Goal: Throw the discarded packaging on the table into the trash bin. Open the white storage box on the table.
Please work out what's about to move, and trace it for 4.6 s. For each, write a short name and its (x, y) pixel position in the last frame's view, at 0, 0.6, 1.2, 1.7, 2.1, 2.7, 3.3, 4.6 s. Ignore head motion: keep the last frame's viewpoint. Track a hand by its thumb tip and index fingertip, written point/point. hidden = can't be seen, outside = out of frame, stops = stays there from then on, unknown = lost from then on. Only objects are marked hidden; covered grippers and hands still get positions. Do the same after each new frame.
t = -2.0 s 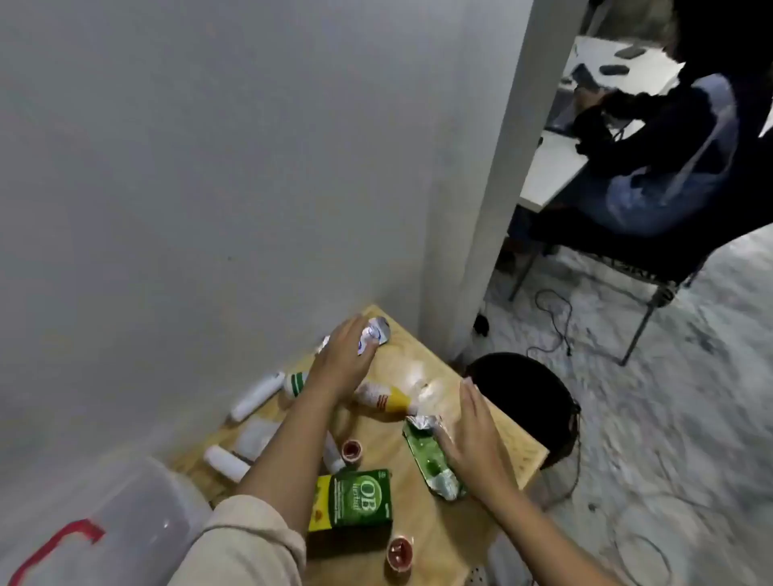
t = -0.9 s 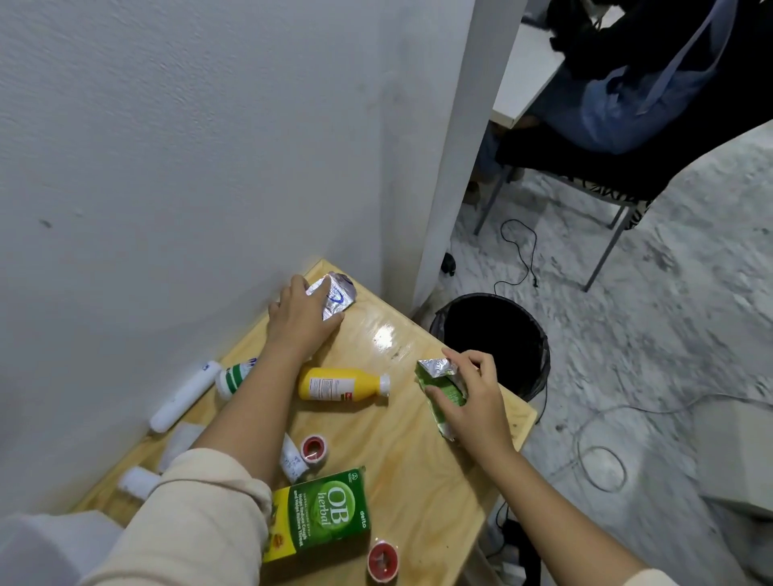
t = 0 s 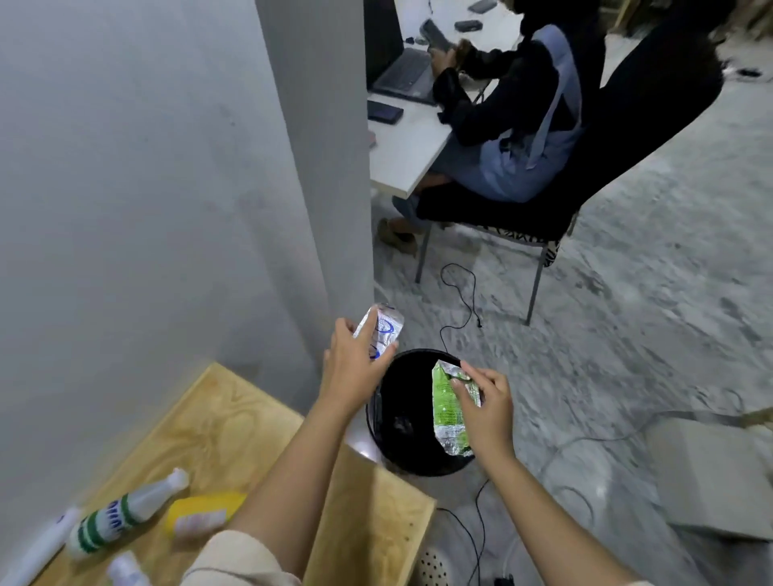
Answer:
silver and blue foil wrapper: (379, 330) (429, 368) (429, 408) hidden hidden hidden hidden hidden
green foil wrapper: (453, 408) (462, 378) (458, 410) hidden hidden hidden hidden hidden
left hand: (393, 340)/(374, 305) (437, 371)/(416, 355) (412, 347)/(392, 336) outside outside outside outside outside
right hand: (454, 379)/(459, 360) (473, 367)/(480, 358) (457, 350)/(458, 337) (179, 547)/(172, 505) outside outside outside outside

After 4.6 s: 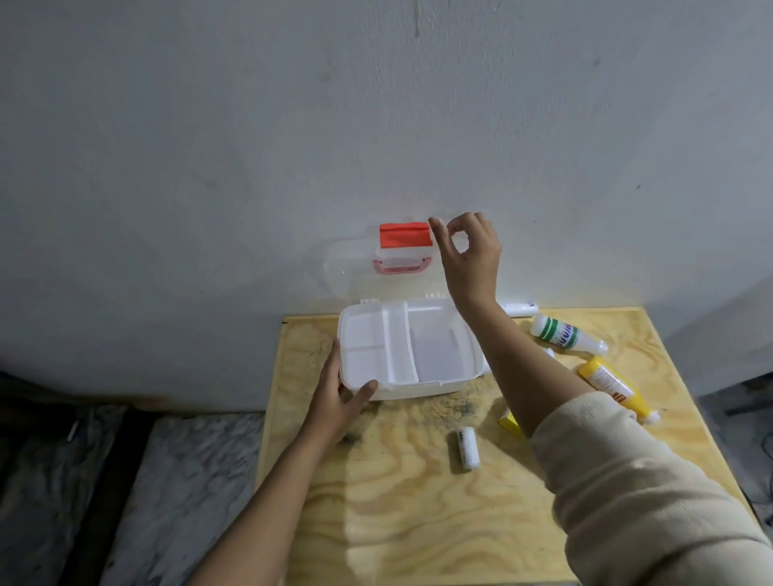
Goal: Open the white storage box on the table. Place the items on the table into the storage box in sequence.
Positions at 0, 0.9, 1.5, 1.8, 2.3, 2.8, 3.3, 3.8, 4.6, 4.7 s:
white storage box with clear lid and red handle: (411, 348) (408, 377) stops
green and yellow OB Herbal carton: (515, 420) (515, 420) (515, 420) (515, 420) (545, 426) (508, 362) (437, 367) (439, 367) (437, 374) (439, 373)
left hand: (382, 378)/(342, 335) (365, 409)/(337, 356) (401, 428)/(363, 349) (401, 424)/(360, 347) (400, 426)/(353, 348) stops
right hand: (434, 221)/(444, 238) (461, 244)/(457, 237) (478, 251)/(473, 240) (494, 271)/(492, 257) (515, 421)/(536, 390) (487, 384)/(514, 335) (435, 387)/(426, 336) (432, 387)/(428, 338) (433, 385)/(427, 341) (432, 384)/(432, 335)

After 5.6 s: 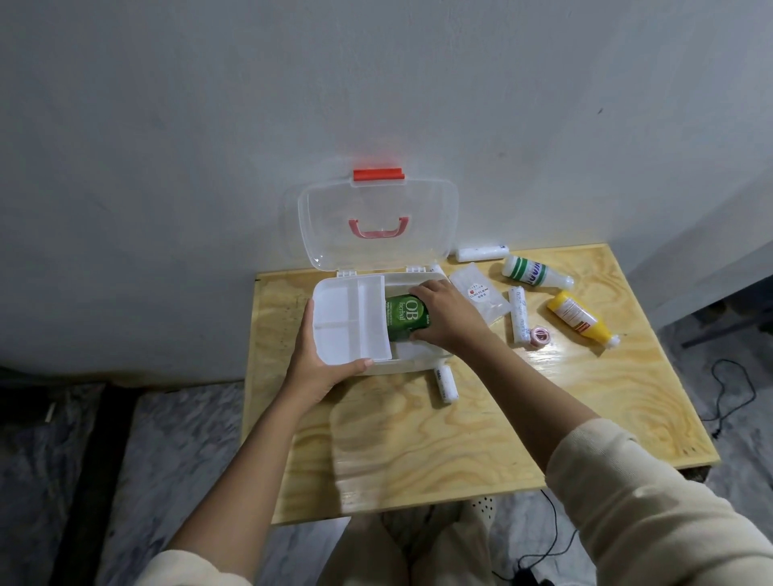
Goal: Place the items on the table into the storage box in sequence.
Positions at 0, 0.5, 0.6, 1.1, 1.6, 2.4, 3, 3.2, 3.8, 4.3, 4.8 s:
translucent flat packet: (479, 294) (479, 294) (479, 294) (479, 294) (483, 285) (406, 312) (398, 308) (396, 307) stops
right hand: (409, 335)/(411, 288) (410, 324)/(408, 302) (400, 328)/(398, 301) (470, 282)/(471, 261) (474, 304)/(494, 294) (410, 331)/(409, 288) (399, 324)/(403, 295) (392, 323)/(399, 310) (398, 324)/(404, 310) (570, 307)/(576, 293) (589, 334)/(585, 342)

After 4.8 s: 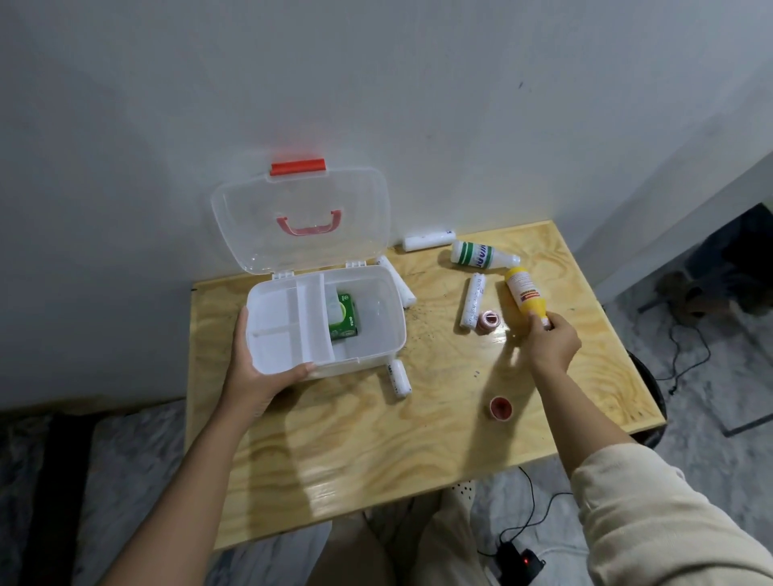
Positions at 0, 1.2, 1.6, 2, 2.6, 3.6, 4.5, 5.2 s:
yellow bottle with white cap: (527, 296) (342, 338) stops
white bottle with green label: (483, 255) (483, 255) (483, 255) (480, 256) (485, 265) (375, 324) (369, 331) (366, 333)
long white gauze roll: (472, 301) (472, 301) (472, 301) (472, 301) (472, 301) (472, 301) (472, 301) (420, 273)
right hand: (535, 313)/(533, 321) (340, 338)/(331, 317) (410, 276)/(403, 264) (497, 278)/(501, 251) (505, 268)/(507, 268) (369, 309)/(369, 290) (370, 335)/(368, 307) (408, 284)/(421, 266)

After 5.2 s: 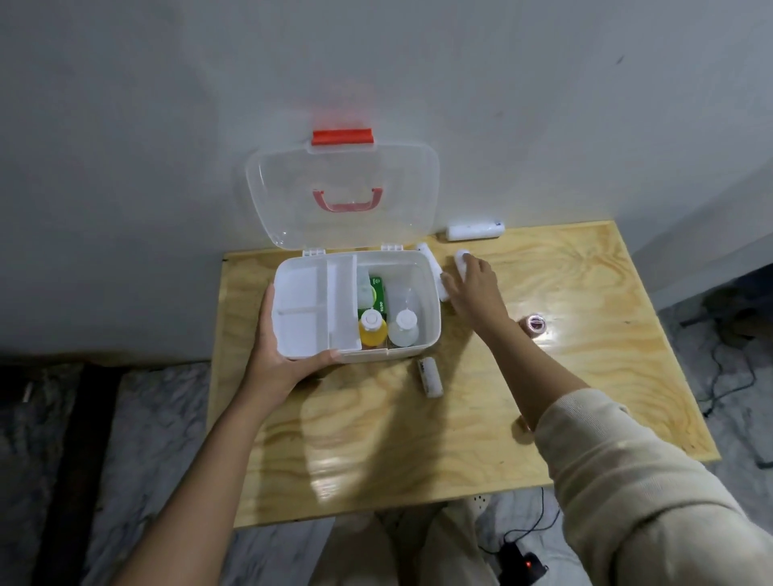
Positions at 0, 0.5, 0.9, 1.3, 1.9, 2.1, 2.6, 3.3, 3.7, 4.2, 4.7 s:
long white gauze roll: (465, 267) (454, 272) (473, 238) (410, 271) (403, 277) (403, 273) (400, 287) (408, 280) stops
long white gauze roll: (435, 271) (440, 272) (460, 248) (399, 274) (395, 277) (397, 273) (385, 267) stops
short white gauze roll: (430, 377) (430, 377) (430, 377) (430, 377) (430, 377) (430, 377) (430, 377) (430, 377) (454, 354) (475, 262) (470, 245)
right hand: (449, 277)/(464, 259) (443, 283)/(459, 273) (455, 247)/(464, 225) (392, 286)/(404, 254) (397, 295)/(394, 264) (395, 282)/(399, 262) (406, 278)/(406, 262) (442, 360)/(448, 347) (459, 371)/(457, 356) (484, 271)/(483, 241) (471, 253)/(472, 233)

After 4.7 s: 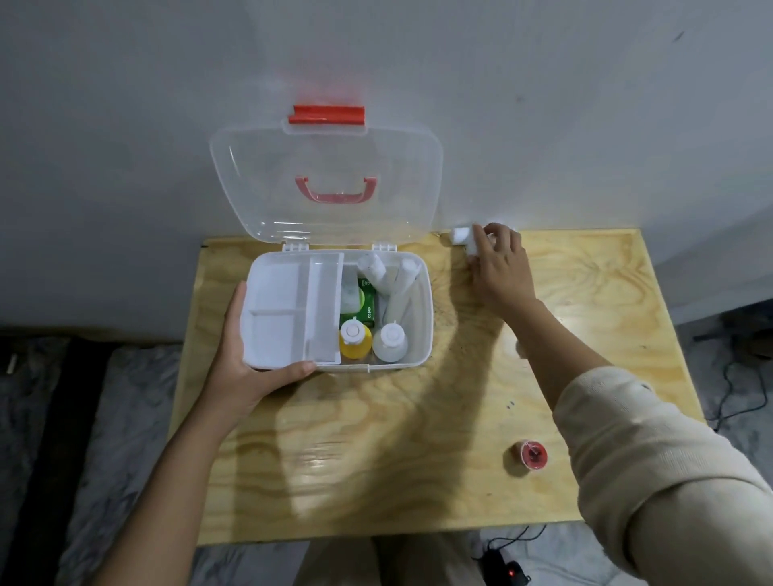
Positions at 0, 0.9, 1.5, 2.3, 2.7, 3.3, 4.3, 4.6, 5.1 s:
white storage box with clear lid and red handle: (336, 311) (336, 314) (318, 321) (330, 313) (323, 317) (328, 316) (334, 316) stops
short white gauze roll: (475, 248) (455, 328) (347, 283) (300, 311) (295, 327) (281, 338) (279, 332) stops
medium white gauze roll: (478, 236) (453, 313) (348, 261) (310, 284) (321, 296) stops
small red tape roll: (538, 344) (538, 344) (538, 344) (538, 344) (538, 344) (538, 344) (538, 344) (538, 344) (512, 338)
small red tape roll: (531, 455) (531, 455) (531, 455) (531, 455) (531, 455) (531, 455) hidden hidden (512, 357)
left hand: (316, 373)/(254, 279) (315, 373)/(259, 272) (309, 381)/(274, 283) (294, 368)/(262, 280) (282, 373)/(252, 278) (280, 374)/(255, 278) (300, 367)/(248, 284) stops
right hand: (476, 257)/(479, 234) (444, 334)/(458, 304) (336, 282)/(378, 245) (285, 303)/(318, 294) (272, 324)/(293, 315) (277, 338)/(282, 316) (508, 425)/(569, 414) (512, 376)/(569, 363) (506, 346)/(515, 317)

